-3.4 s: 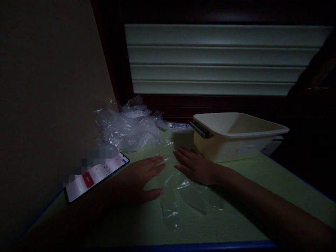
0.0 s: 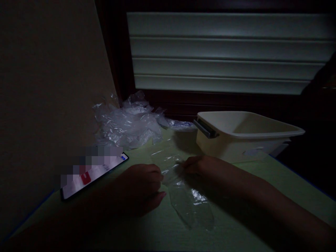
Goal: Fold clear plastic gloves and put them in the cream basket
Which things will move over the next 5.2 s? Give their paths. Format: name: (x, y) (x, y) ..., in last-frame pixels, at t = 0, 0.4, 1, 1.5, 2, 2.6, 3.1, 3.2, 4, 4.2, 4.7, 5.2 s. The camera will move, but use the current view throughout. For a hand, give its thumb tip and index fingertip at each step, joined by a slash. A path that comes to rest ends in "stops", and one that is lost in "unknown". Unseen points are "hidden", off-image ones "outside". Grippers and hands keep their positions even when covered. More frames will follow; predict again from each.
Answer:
clear plastic glove: (180, 178) (180, 180) (180, 174) (180, 174) (179, 173) (178, 170) (177, 176) (177, 176) (178, 181) (179, 182) (173, 179) (172, 175)
right hand: (192, 175)/(190, 184) (186, 177)/(179, 180) (187, 240)/(182, 222) (191, 216)/(182, 222) (181, 208)/(178, 212) (192, 234)/(176, 204) (179, 179)/(182, 183) (178, 175)/(181, 180) (174, 173)/(168, 158) (173, 172)/(169, 161) (174, 179)/(175, 182) (174, 188)/(178, 190)

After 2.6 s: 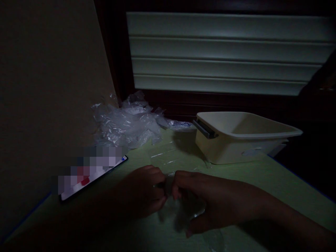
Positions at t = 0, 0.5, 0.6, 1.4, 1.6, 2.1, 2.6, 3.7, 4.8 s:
clear plastic glove: (177, 171) (176, 177) (176, 177) (177, 181) (178, 182) (172, 179) (172, 176) (173, 170) (177, 188)
left hand: (166, 197)/(163, 199) (166, 198)/(162, 199) (166, 200)/(163, 201) (164, 197)/(159, 195) (164, 199)/(162, 196) (163, 196)/(157, 194) (161, 191)/(158, 193) (161, 193)/(158, 188) (163, 201)/(156, 196)
right hand: (191, 235)/(176, 205) (178, 179)/(181, 184) (177, 175)/(180, 181) (173, 174)/(167, 158) (173, 172)/(168, 161) (173, 180)/(174, 183) (173, 188)/(177, 190) (175, 193)/(167, 190) (176, 182)/(166, 182)

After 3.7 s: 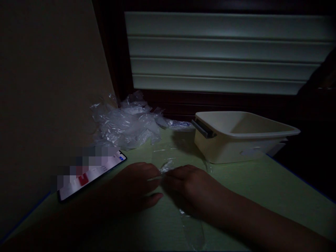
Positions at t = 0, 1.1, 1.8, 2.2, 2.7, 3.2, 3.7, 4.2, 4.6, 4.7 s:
clear plastic glove: (172, 169) (176, 188) (180, 189) (181, 179) stops
left hand: (160, 193)/(157, 188) (162, 201)/(154, 195) (164, 202)/(165, 198) (169, 203)/(168, 200) (169, 205)/(168, 200) (171, 203)/(168, 201) (174, 204)/(167, 207) (172, 203)/(166, 207) (173, 203)/(163, 202) (173, 205)/(162, 203)
right hand: (174, 192)/(166, 190) (174, 182)/(165, 181) (177, 176)/(171, 180) (193, 199)/(190, 208) (193, 210)/(189, 218) (191, 208)/(186, 215) (193, 209)/(183, 219) (191, 214)/(181, 209) (187, 198)/(188, 206) (188, 195)/(189, 203)

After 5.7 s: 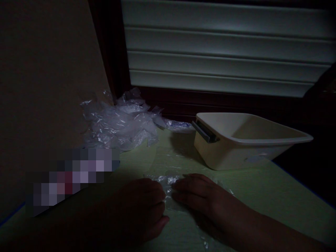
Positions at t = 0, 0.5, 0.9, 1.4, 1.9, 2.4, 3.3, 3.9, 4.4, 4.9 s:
clear plastic glove: (174, 182) (170, 182) (171, 182) (170, 181) (170, 182) (171, 182) (174, 189) (177, 194) (174, 196) (175, 192)
left hand: (166, 215)/(161, 214) (166, 213)/(161, 214) (161, 200)/(164, 205) (161, 201)/(165, 199) (162, 198)/(165, 201) (168, 222)/(162, 218) (168, 225)/(164, 221) (168, 215)/(165, 213) (166, 229)/(159, 224) unknown
right hand: (191, 206)/(169, 202) (180, 201)/(164, 192) (179, 203)/(165, 194) (180, 204)/(168, 200) (181, 201)/(168, 192) (185, 203)/(168, 190) (183, 195)/(174, 194) (185, 193)/(180, 184) outside/(191, 251) (195, 230)/(193, 239)

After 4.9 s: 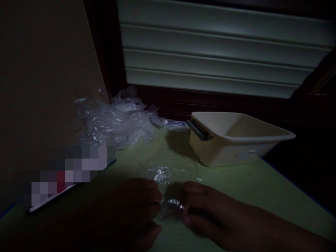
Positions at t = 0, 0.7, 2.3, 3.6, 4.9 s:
clear plastic glove: (169, 188) (169, 193) (167, 183) (168, 185) (169, 200)
right hand: (187, 221)/(185, 230) (198, 229)/(178, 220) (182, 196)/(186, 196) (191, 179)/(184, 179) (192, 195)/(177, 192)

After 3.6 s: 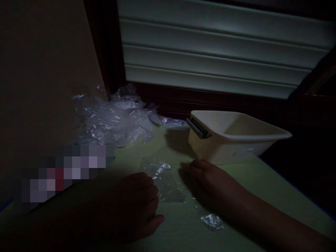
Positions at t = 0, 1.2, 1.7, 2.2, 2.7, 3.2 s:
clear plastic glove: (167, 182) (168, 197) (168, 198) (168, 199) (164, 180) (166, 178)
right hand: (189, 177)/(183, 177) (190, 192)/(175, 189) (194, 221)/(177, 202) (187, 210)/(185, 221) (186, 231)/(175, 200) (188, 188)/(178, 187)

